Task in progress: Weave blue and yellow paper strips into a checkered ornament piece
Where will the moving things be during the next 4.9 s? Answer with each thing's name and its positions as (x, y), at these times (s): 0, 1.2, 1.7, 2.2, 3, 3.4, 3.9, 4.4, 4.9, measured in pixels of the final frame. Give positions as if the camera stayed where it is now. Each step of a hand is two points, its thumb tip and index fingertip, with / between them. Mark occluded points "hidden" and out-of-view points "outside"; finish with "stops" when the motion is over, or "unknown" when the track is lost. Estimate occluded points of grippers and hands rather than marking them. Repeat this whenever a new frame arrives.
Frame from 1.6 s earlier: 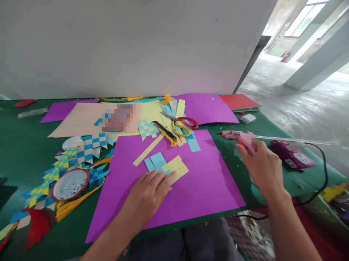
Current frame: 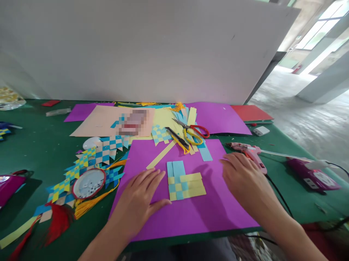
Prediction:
blue and yellow woven paper piece: (182, 183) (181, 187) (181, 163) (174, 165) (175, 173) (175, 177) (178, 182) (180, 181) (172, 165)
left hand: (170, 200)/(165, 174) (169, 188)/(170, 176) (178, 165)/(175, 157) (178, 160)/(174, 165) (177, 167)/(171, 174) (178, 168)/(171, 176) (175, 181)/(171, 183) (183, 175)/(173, 182) (176, 161)/(172, 167)
right hand: (227, 173)/(222, 174) (189, 182)/(190, 184) (188, 164)/(195, 171) (181, 164)/(189, 170) (185, 158)/(183, 148) (212, 135)/(203, 136) (174, 170)/(178, 170) (204, 140)/(206, 144) (195, 148)/(192, 153)

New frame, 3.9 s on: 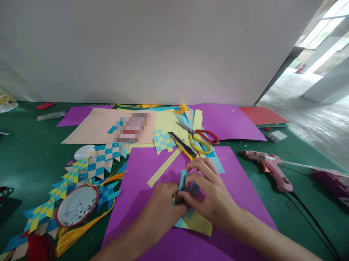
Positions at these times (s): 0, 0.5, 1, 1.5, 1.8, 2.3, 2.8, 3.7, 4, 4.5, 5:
blue and yellow woven paper piece: (188, 207) (189, 203) (180, 182) (179, 186) (186, 199) (167, 173) (159, 163) (169, 174) (172, 178) (175, 179) (175, 176)
left hand: (183, 202)/(178, 206) (193, 195)/(181, 203) (185, 178)/(179, 183) (182, 175)/(175, 184) (188, 186)/(181, 193) (170, 164)/(166, 169) (162, 155)/(161, 155) (170, 164)/(165, 175) (174, 167)/(165, 178) (183, 176)/(181, 170) (182, 176)/(177, 170)
right hand: (182, 190)/(188, 191) (220, 151)/(221, 157) (208, 161)/(203, 166) (201, 167)/(203, 180) (202, 170)/(195, 151) (241, 193)/(236, 214) outside/(344, 120) (212, 156)/(210, 160) (196, 183)/(190, 172) (190, 190)/(182, 187) (222, 153)/(220, 156)

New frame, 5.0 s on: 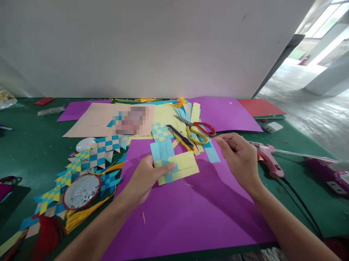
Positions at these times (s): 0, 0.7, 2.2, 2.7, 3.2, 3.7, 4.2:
blue and yellow woven paper piece: (171, 164) (173, 164) (171, 166) (176, 167) (166, 156) (173, 158) (188, 160)
left hand: (177, 163)/(174, 159) (179, 166)/(171, 165) (181, 167)/(176, 160) (181, 167)/(176, 158) (172, 157)/(166, 148) (175, 161)/(170, 150) (178, 163)/(175, 164)
right hand: (216, 141)/(214, 145) (192, 162)/(205, 171) (188, 174)/(181, 170) (190, 179)/(188, 184) (262, 124)/(269, 141) (206, 146)/(205, 136) (192, 161)/(201, 169)

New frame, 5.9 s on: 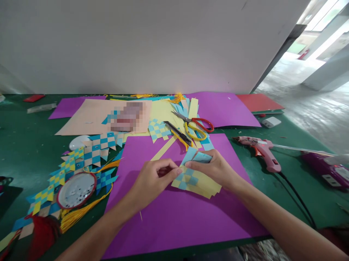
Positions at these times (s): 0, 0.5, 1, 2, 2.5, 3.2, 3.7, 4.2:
blue and yellow woven paper piece: (195, 175) (194, 172) (197, 168) (193, 162) (191, 164) (178, 176) (177, 181) (178, 180)
left hand: (182, 169)/(179, 178) (181, 170)/(178, 177) (186, 184)/(186, 166) (181, 169)/(183, 162) (180, 166)/(171, 174) (174, 168)/(170, 157) (163, 182)/(172, 172) (168, 183)/(172, 173)
right hand: (185, 164)/(194, 172) (185, 164)/(198, 170) (191, 158)/(191, 158) (191, 159)/(190, 157) (187, 163)/(188, 164) (221, 136)/(211, 132) (182, 191)/(175, 177) (201, 203)/(191, 186)

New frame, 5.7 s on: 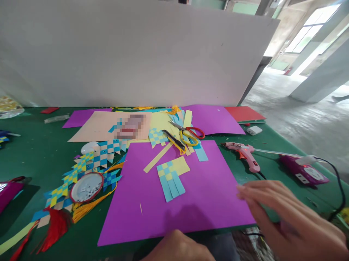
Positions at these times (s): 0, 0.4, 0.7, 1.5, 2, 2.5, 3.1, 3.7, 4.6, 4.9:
blue and yellow woven paper piece: (172, 176) (172, 176) (173, 178) (180, 165) (182, 160) (181, 157) (178, 159) (176, 162) (181, 157) (181, 159)
left hand: outside (168, 182)/(166, 161) (170, 183)/(170, 160) (177, 161)/(176, 166) (171, 157)/(169, 164) (170, 157)/(168, 164) (176, 163)/(174, 165) (178, 166)/(173, 166) (172, 159)/(170, 165) (172, 160)/(170, 165)
right hand: (250, 201)/(240, 197) (210, 163)/(205, 161) (185, 158)/(183, 157) (183, 161)/(184, 161) (182, 159)/(185, 163) (183, 164)/(190, 167) (182, 167)/(193, 170) (181, 171)/(190, 174) (185, 165)/(197, 168) (183, 165)/(188, 170)

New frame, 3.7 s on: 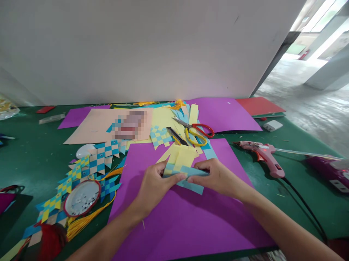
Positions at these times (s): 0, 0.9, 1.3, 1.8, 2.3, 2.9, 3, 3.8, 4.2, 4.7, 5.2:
blue and yellow woven paper piece: (183, 169) (188, 164) (189, 165) (188, 166) (190, 169) (188, 170) (188, 170) (193, 164) (194, 163) (188, 157) (187, 159)
left hand: (185, 174)/(179, 172) (177, 166)/(176, 172) (178, 166)/(176, 172) (182, 171)/(175, 182) unknown
right hand: (189, 179)/(199, 182) (193, 172)/(208, 175) (191, 172)/(198, 178) (190, 175)/(202, 179) (190, 175)/(195, 181) (190, 177)/(205, 182) (190, 177)/(202, 182) (193, 171)/(206, 177) (194, 170)/(209, 176) (194, 172)/(206, 179) (193, 175)/(199, 183)

